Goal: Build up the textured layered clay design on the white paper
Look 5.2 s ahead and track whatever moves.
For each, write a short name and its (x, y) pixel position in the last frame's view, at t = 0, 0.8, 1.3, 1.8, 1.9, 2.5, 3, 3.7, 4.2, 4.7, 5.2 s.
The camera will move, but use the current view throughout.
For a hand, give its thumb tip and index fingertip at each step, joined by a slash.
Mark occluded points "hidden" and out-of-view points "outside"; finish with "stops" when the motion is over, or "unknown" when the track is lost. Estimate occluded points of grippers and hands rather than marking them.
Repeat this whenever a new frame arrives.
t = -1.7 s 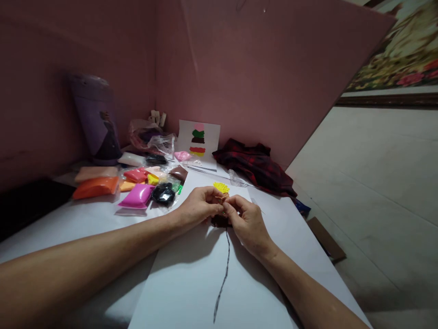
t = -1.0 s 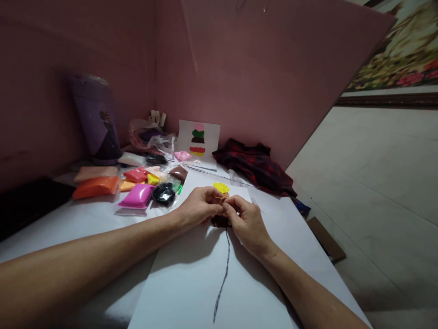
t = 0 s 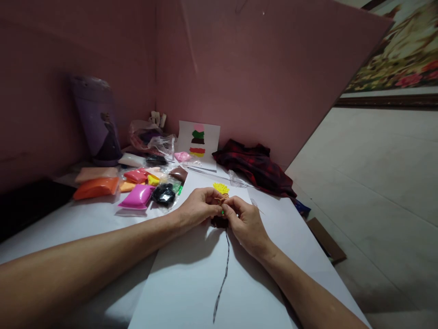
left hand: (226, 209)/(225, 202) (225, 204)/(224, 199) (226, 205)/(224, 197) (227, 203)/(221, 201) (227, 202)/(221, 201) stops

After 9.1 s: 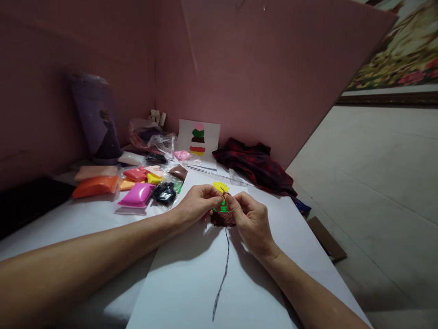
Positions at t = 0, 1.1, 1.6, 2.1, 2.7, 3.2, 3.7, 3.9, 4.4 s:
right hand: (228, 198)/(229, 210) (226, 200)/(230, 207) (228, 199)/(229, 207) (227, 201)/(229, 207) (231, 206)/(229, 206) (232, 209)/(227, 209) (232, 209)/(227, 210) (233, 210)/(228, 210) (234, 198)/(239, 193)

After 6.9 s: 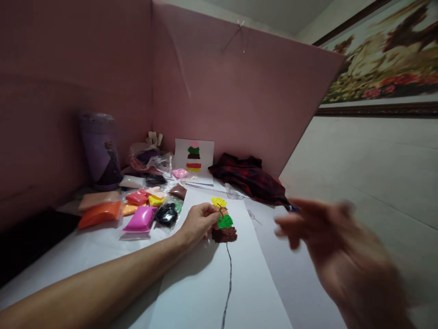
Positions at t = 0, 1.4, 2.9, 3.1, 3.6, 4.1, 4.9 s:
left hand: (222, 214)/(218, 217) (228, 212)/(220, 216) (228, 215)/(223, 218) (229, 216)/(222, 218) (227, 209)/(225, 218) (225, 211)/(221, 215) (229, 220)/(222, 224)
right hand: (324, 251)/(302, 240) (246, 199)/(239, 209) (226, 218)/(226, 223) (226, 218)/(227, 223) (225, 219)/(226, 224) (225, 216)/(223, 223) (230, 214)/(228, 204)

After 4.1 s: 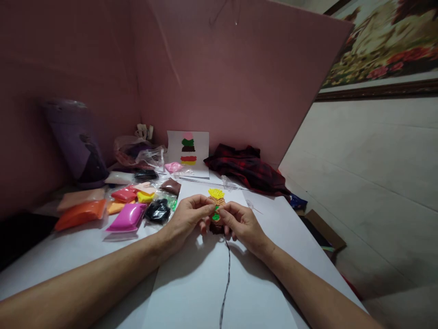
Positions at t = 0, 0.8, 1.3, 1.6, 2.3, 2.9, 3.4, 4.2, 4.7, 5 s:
left hand: (218, 205)/(214, 209) (223, 215)/(216, 219) (224, 216)/(218, 218) (225, 213)/(221, 215) (227, 215)/(219, 217) (225, 213)/(218, 216) (223, 208)/(216, 215) (221, 209)/(216, 215) stops
right hand: (218, 211)/(217, 218) (224, 208)/(222, 197) (222, 212)/(222, 213) (224, 208)/(225, 209) (225, 208)/(223, 209) (222, 210)/(221, 212) (220, 212)/(220, 213) (220, 212)/(221, 216) stops

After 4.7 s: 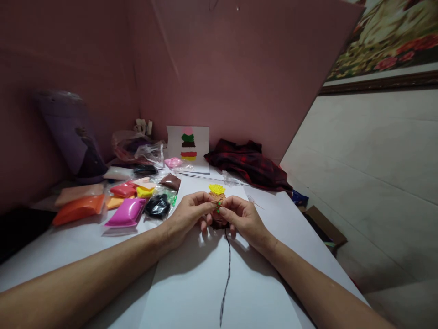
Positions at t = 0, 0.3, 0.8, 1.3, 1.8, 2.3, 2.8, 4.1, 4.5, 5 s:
left hand: (220, 204)/(216, 209) (219, 203)/(215, 209) (220, 202)/(216, 210) (221, 203)/(216, 209) (219, 209)/(218, 205) (221, 207)/(215, 206) (220, 206)/(215, 208) (220, 207)/(215, 211) (222, 208)/(215, 211) (225, 212)/(217, 215)
right hand: (218, 208)/(221, 212) (215, 211)/(221, 212) (218, 209)/(222, 212) (218, 209)/(223, 212) (217, 208)/(223, 211) (216, 209)/(222, 212) (216, 210)/(221, 213) (217, 211)/(221, 213) (229, 200)/(226, 198) (221, 208)/(222, 212)

